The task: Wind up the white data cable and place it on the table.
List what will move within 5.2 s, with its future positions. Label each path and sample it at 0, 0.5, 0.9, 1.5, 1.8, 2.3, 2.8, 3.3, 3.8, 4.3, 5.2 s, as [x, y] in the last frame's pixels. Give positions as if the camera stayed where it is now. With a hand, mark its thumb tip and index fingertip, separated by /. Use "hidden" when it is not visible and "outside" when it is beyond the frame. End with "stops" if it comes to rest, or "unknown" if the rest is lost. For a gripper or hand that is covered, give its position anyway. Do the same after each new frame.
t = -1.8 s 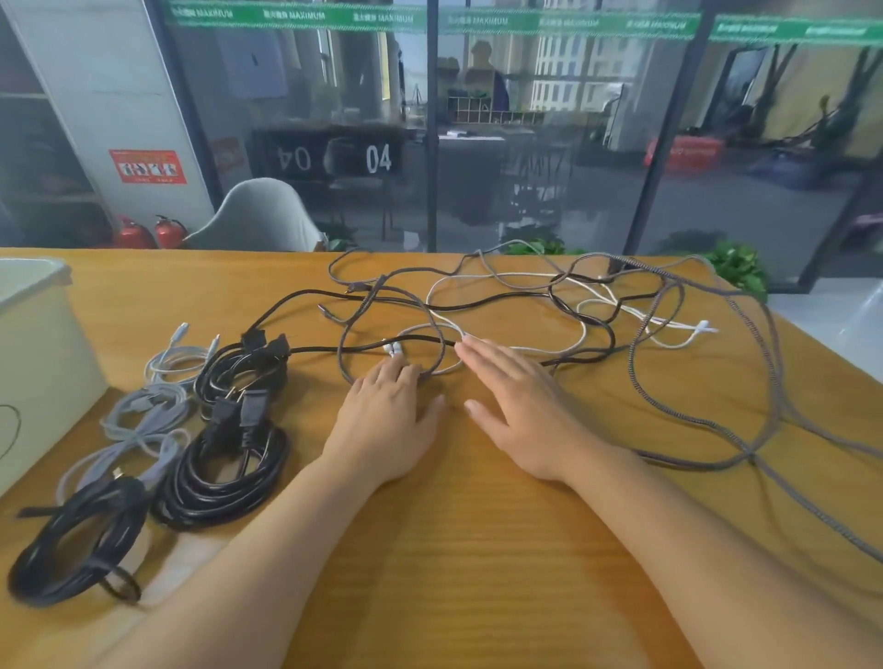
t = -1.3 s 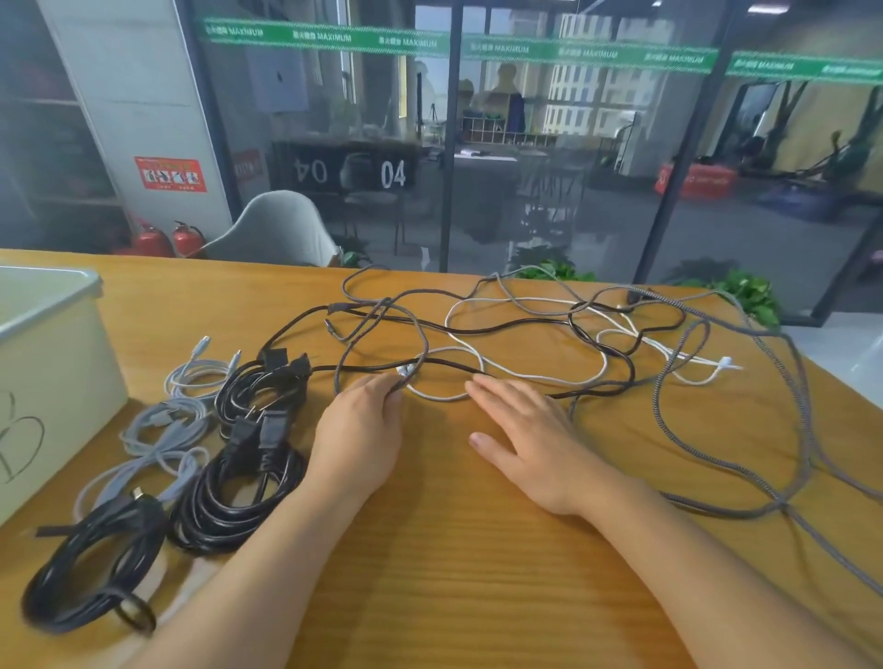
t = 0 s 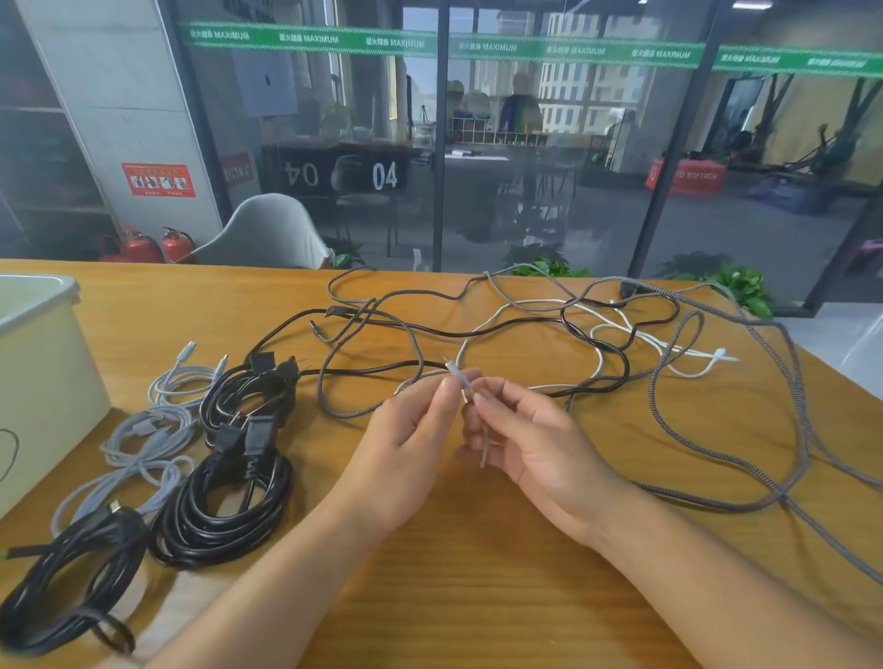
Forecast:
white data cable: [483, 414] [449, 419] [441, 436] [477, 394] [447, 419] [443, 421] [424, 407] [474, 454] [470, 403] [456, 423] [467, 455]
left hand: [451, 382]/[483, 393] [425, 361]/[484, 378] [410, 334]/[482, 379] [470, 392]/[522, 442] [450, 374]/[509, 415] [443, 370]/[501, 388] [434, 347]/[496, 395] [497, 412]/[543, 475] [465, 380]/[519, 421] [452, 375]/[513, 424] [485, 404]/[545, 479]
right hand: [472, 397]/[451, 396] [450, 428]/[450, 464] [445, 447]/[471, 495] [495, 380]/[516, 404] [480, 401]/[479, 436] [458, 410]/[445, 443] [433, 487]/[456, 530] [498, 395]/[531, 413] [494, 410]/[523, 448] [467, 414]/[494, 471] [505, 441]/[545, 447]

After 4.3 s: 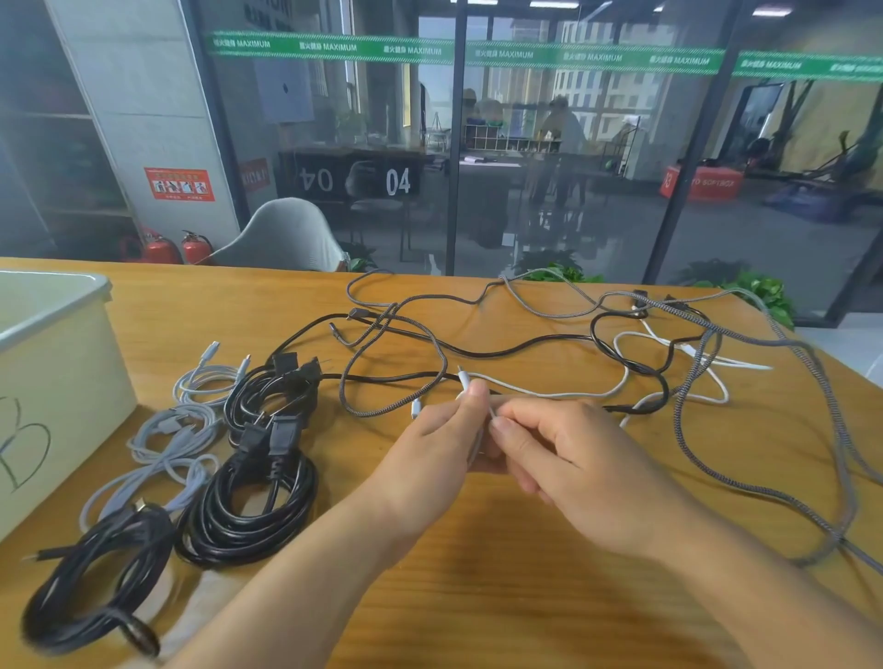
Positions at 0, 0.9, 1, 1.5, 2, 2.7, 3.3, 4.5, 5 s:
white data cable: [479, 428] [493, 462] [511, 471] [483, 444] [461, 420] [493, 437] [507, 429] [466, 407] [450, 382]
left hand: [482, 379]/[543, 429] [519, 408]/[581, 487] [532, 424]/[587, 507] [497, 392]/[551, 435] [454, 352]/[517, 367] [510, 397]/[552, 472] [508, 409]/[544, 479] [449, 347]/[474, 380] [470, 348]/[488, 406]
right hand: [497, 418]/[525, 477] [535, 447]/[573, 454] [554, 414]/[585, 431] [524, 399]/[541, 428] [473, 457]/[475, 503] [541, 407]/[559, 422] [626, 316]/[581, 292] [474, 419]/[437, 454] [485, 407]/[468, 419]

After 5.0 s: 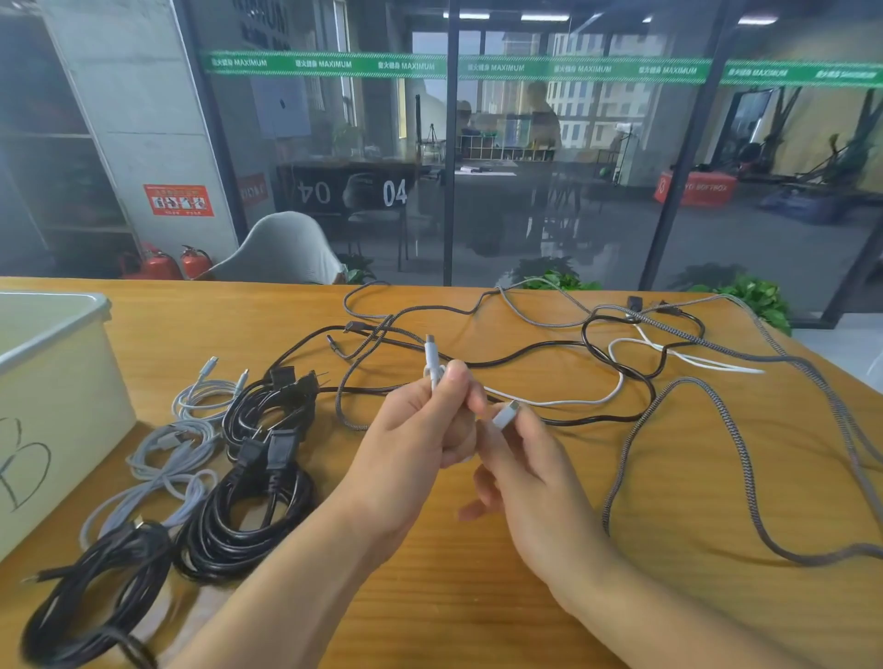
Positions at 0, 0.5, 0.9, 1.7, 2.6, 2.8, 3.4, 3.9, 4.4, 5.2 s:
white data cable: [444, 393] [450, 437] [466, 407] [485, 442] [456, 408] [470, 414] [458, 407] [458, 413] [462, 406] [498, 408]
left hand: [462, 359]/[481, 417] [483, 371]/[488, 431] [459, 362]/[461, 418] [480, 378]/[502, 382] [410, 343]/[448, 344] [425, 349]/[462, 355] [412, 347]/[449, 348] [414, 356]/[450, 360] [410, 353]/[445, 358] [447, 372]/[501, 368]
right hand: [479, 417]/[463, 429] [482, 409]/[459, 402] [491, 400]/[476, 401] [509, 399]/[494, 369] [456, 481]/[458, 493] [458, 450]/[449, 449] [476, 412]/[451, 425] [471, 428]/[457, 406] [500, 406]/[493, 399] [533, 378]/[512, 360]

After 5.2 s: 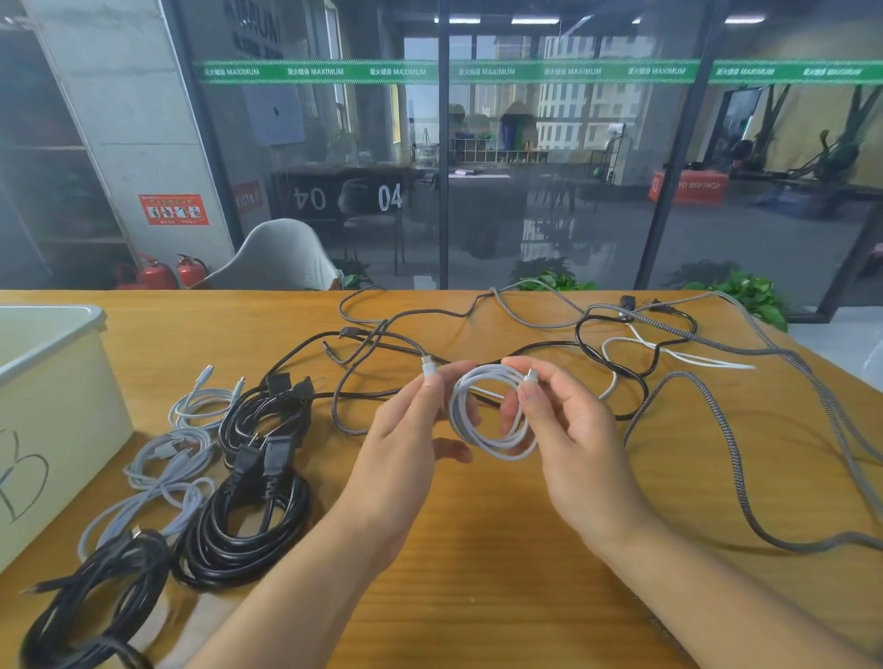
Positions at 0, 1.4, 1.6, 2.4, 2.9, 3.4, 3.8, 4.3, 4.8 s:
white data cable: [490, 410] [507, 410] [503, 415] [480, 431] [487, 422] [473, 427] [490, 408] [466, 449] [481, 429]
left hand: [438, 375]/[491, 370] [489, 413]/[471, 367] [484, 418]/[471, 365] [470, 407]/[474, 387] [472, 407]/[474, 387] [462, 403]/[454, 389] [447, 379]/[476, 382] [452, 378]/[462, 412] [445, 377]/[498, 382]
right hand: [524, 379]/[503, 361] [534, 373]/[508, 361] [527, 378]/[503, 367] [494, 408]/[492, 381] [525, 385]/[534, 383] [512, 393]/[519, 383] [526, 390]/[535, 383] [482, 418]/[462, 402] [514, 387]/[492, 391]

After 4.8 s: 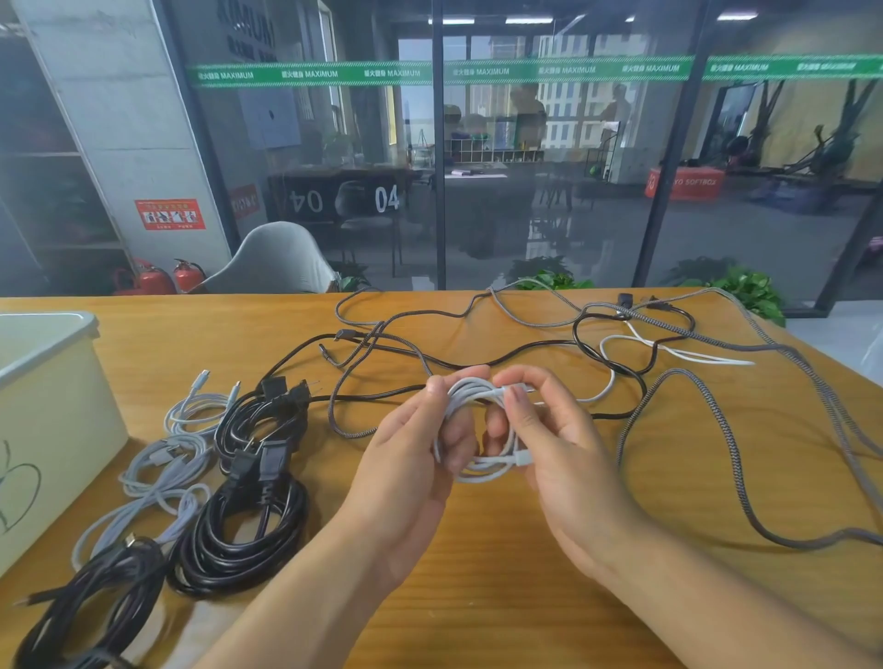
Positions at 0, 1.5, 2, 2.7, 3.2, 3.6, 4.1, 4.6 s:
white data cable: [477, 430] [484, 429] [465, 411] [477, 427] [480, 433] [460, 433] [468, 449] [452, 439]
left hand: [440, 378]/[494, 382] [454, 387]/[480, 378] [451, 393]/[442, 382] [457, 390]/[477, 391] [461, 391]/[479, 390] [446, 388]/[463, 388] [471, 407]/[483, 404] [450, 397]/[461, 393]
right hand: [509, 388]/[488, 392] [505, 388]/[492, 381] [502, 397]/[498, 386] [529, 375]/[523, 381] [521, 377]/[533, 382] [485, 406]/[463, 410] [475, 465]/[459, 459] [477, 430]/[468, 405]

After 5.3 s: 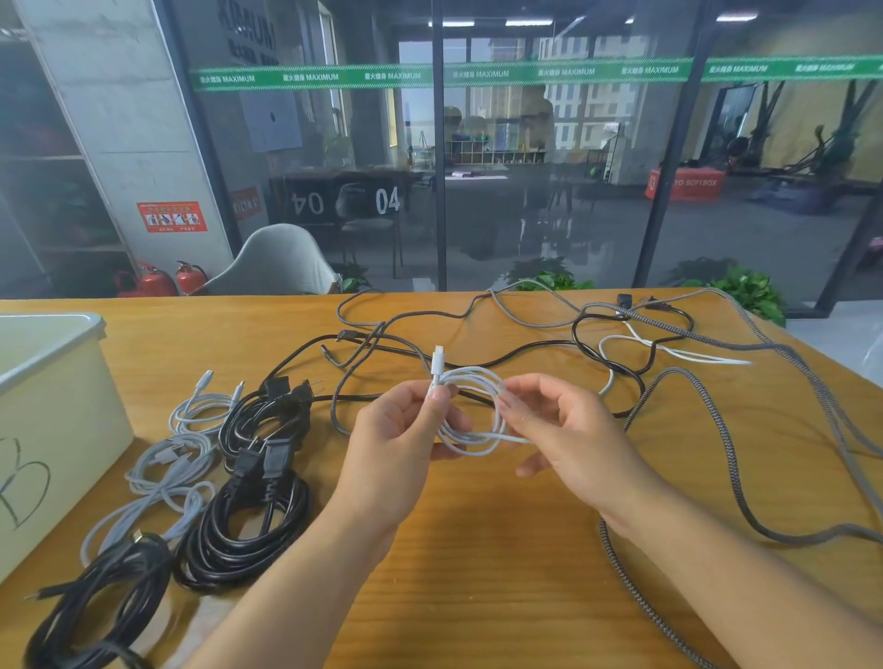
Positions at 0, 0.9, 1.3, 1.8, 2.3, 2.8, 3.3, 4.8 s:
white data cable: [472, 410] [468, 406] [473, 417] [456, 418] [462, 430] [441, 426] [447, 435] [455, 436]
left hand: [441, 386]/[460, 393] [439, 383]/[460, 402] [443, 378]/[472, 408] [416, 356]/[436, 412] [428, 370]/[460, 393] [406, 368]/[435, 387] [412, 376]/[437, 393] [417, 370]/[448, 395]
right hand: [498, 395]/[493, 394] [512, 388]/[497, 387] [499, 387]/[475, 406] [467, 420]/[448, 431] [469, 419]/[449, 430] [426, 498]/[430, 548] [424, 538]/[441, 580] [453, 466]/[437, 424]

